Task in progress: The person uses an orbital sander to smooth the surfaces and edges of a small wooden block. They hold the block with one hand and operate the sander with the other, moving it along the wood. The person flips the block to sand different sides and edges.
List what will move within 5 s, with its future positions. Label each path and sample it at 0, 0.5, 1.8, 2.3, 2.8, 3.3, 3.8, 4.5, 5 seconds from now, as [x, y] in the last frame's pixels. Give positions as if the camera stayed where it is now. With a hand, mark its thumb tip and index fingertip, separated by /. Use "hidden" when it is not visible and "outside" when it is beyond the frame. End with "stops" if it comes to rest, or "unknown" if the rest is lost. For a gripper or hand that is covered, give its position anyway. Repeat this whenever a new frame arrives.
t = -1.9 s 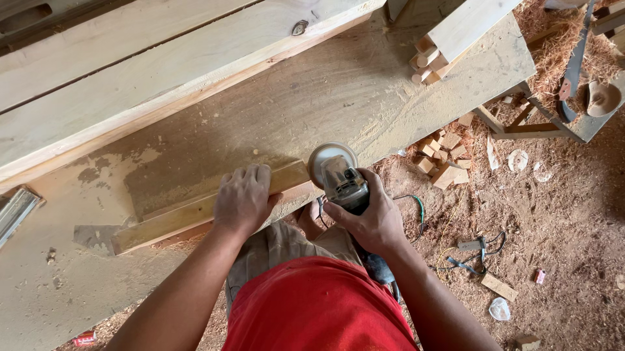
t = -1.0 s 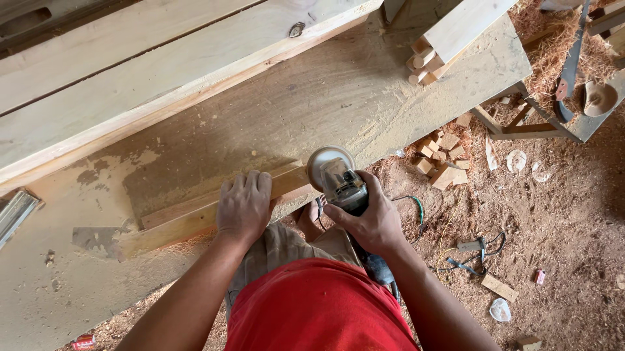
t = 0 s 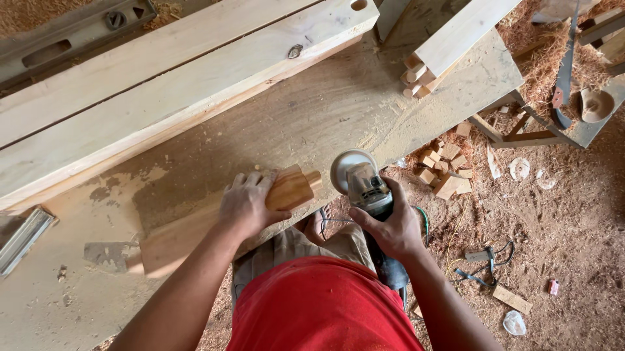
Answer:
handheld disc sander (angle grinder): [371, 196] [343, 189] [347, 190] [341, 190] [342, 190] [343, 188] [342, 187] [336, 184] [344, 180]
right hand: [352, 214]/[383, 182] [325, 208]/[354, 170] [329, 207]/[359, 174] [321, 209]/[352, 174] [323, 207]/[352, 174] [325, 206]/[356, 172] [324, 203]/[355, 170] [317, 202]/[348, 165] [325, 197]/[359, 165]

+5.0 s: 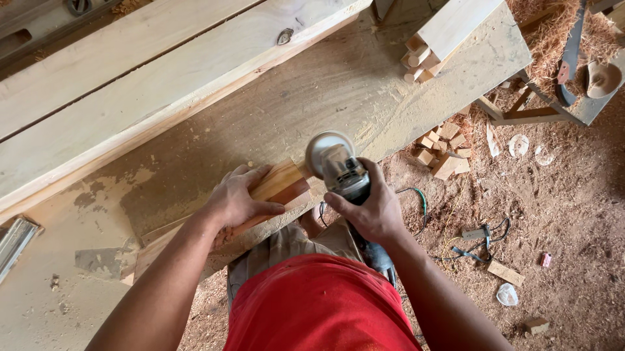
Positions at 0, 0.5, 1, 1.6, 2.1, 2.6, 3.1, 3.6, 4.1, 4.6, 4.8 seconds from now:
handheld disc sander (angle grinder): [347, 179] [379, 177] [356, 187] [337, 186] [337, 185] [344, 185] [333, 183] [341, 183] [336, 185] [342, 189] [357, 187]
wooden block with tenon ends: [215, 218] [215, 218] [208, 213] [204, 211] [204, 212] [204, 211] [200, 210] [202, 209] [201, 213] [203, 216] [205, 219]
left hand: [285, 214]/[266, 166] [281, 202]/[264, 167] [278, 200]/[252, 177] [277, 207]/[253, 175] [276, 207]/[254, 175] [276, 208]/[250, 173] [274, 206]/[253, 172] [273, 207]/[248, 169] [274, 203]/[252, 178] [267, 191]/[249, 181] [255, 182]/[253, 183]
right hand: [327, 199]/[361, 161] [357, 192]/[391, 160] [338, 210]/[369, 168] [317, 209]/[350, 164] [316, 207]/[349, 163] [323, 205]/[357, 163] [313, 206]/[345, 162] [320, 205]/[352, 163] [316, 207]/[348, 165] [324, 209]/[355, 168] [334, 206]/[364, 169]

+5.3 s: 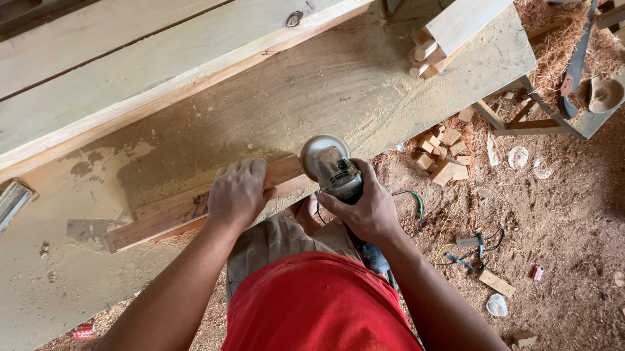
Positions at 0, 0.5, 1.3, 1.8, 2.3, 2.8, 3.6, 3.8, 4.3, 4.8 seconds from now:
handheld disc sander (angle grinder): [341, 181] [398, 186] [380, 180] [308, 206] [318, 213] [295, 204] [241, 193] [239, 190] [239, 189] [222, 189]
wooden block with tenon ends: [207, 204] [212, 210] outside outside outside outside outside outside outside outside
left hand: [277, 190]/[257, 171] [278, 205]/[252, 191] outside outside outside outside outside outside outside outside
right hand: [319, 199]/[351, 162] [379, 200]/[408, 172] [357, 189]/[378, 162] [285, 219]/[321, 186] [296, 229]/[334, 196] [272, 222]/[318, 186] [219, 213]/[258, 169] [214, 212]/[257, 170] [216, 211]/[257, 170] [195, 214]/[246, 168]

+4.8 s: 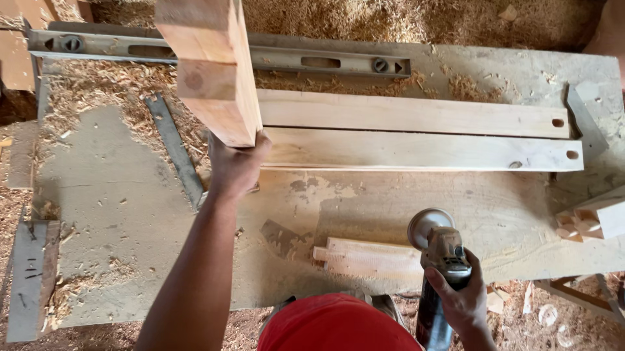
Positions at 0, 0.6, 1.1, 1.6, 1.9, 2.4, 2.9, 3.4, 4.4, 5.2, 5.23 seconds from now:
handheld disc sander (angle grinder): [446, 261] [463, 273] [452, 258] [458, 283] [459, 286] [458, 282] [459, 285] [501, 333] [501, 311] [493, 303] [493, 304]
wooden block with tenon ends: [220, 83] [312, 84] [348, 101] [322, 101] [283, 81] [160, 53] [167, 154] [389, 245] [374, 262] [367, 258] [367, 258]
left hand: [262, 138]/[257, 134] [260, 183]/[237, 158] [278, 189]/[251, 171] [300, 187]/[255, 114] [281, 168]/[258, 100] [250, 141]/[231, 106] [232, 209]/[227, 165] [383, 275]/[374, 237] [412, 284]/[402, 247] [408, 277]/[387, 249] [408, 276]/[387, 248]
right hand: [430, 272]/[458, 251] [445, 263]/[470, 243] [432, 239]/[457, 219] [437, 279]/[463, 257] [446, 292]/[472, 271] [443, 292]/[468, 274] [444, 297]/[469, 274] [489, 340]/[510, 321] [488, 322]/[507, 299] [480, 315]/[500, 292] [480, 315]/[500, 292]

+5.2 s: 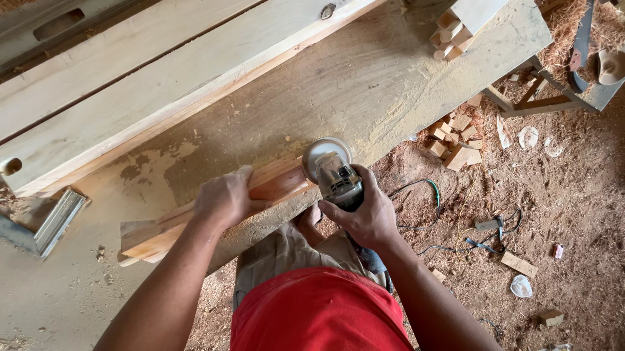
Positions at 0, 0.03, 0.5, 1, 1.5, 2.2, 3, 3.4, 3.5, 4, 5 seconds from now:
handheld disc sander (angle grinder): [341, 185] [341, 186] [341, 185] [343, 186] [342, 180] [337, 181] [338, 181] [343, 183] [352, 182] [341, 186] [371, 190]
left hand: [270, 203]/[244, 185] [270, 202]/[244, 185] [269, 202]/[245, 185] [270, 205]/[245, 185] [270, 206]/[243, 167] [270, 207]/[244, 174] [267, 202]/[245, 176] [255, 190]/[245, 175] [264, 199]/[244, 178] [272, 205]/[245, 193] [257, 201]/[267, 167]
right hand: [321, 207]/[353, 167] [321, 207]/[353, 168] [321, 208]/[354, 167] [324, 207]/[355, 168] [324, 200]/[356, 162] [319, 203]/[349, 163] [319, 202]/[351, 163] [326, 204]/[356, 165] [332, 201]/[363, 164] [321, 207]/[352, 167] [351, 209]/[381, 173]

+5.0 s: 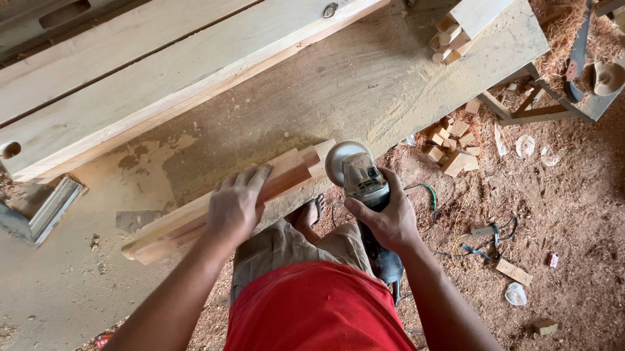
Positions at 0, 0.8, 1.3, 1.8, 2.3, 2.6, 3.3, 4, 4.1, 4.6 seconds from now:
handheld disc sander (angle grinder): [367, 187] [343, 184] [342, 185] [344, 187] [348, 186] [342, 184] [344, 184] [357, 180] [349, 178] [344, 177]
wooden block with tenon ends: [222, 206] [226, 217] [227, 220] [228, 222] [228, 220] [228, 220] [227, 219] [227, 214] [225, 213] [224, 210]
left hand: [254, 197]/[265, 163] [265, 211]/[280, 176] [269, 216]/[282, 182] [270, 217]/[282, 184] [275, 218]/[282, 184] [274, 218]/[282, 184] [267, 214]/[282, 180] [258, 207]/[276, 173] [257, 205]/[274, 171] [256, 206]/[273, 167]
right hand: [347, 205]/[378, 170] [322, 203]/[353, 166] [323, 204]/[353, 168] [326, 206]/[357, 170] [330, 203]/[361, 168] [322, 203]/[354, 168] [324, 203]/[355, 168] [336, 195]/[368, 164] [330, 196]/[361, 163] [326, 195]/[357, 161]

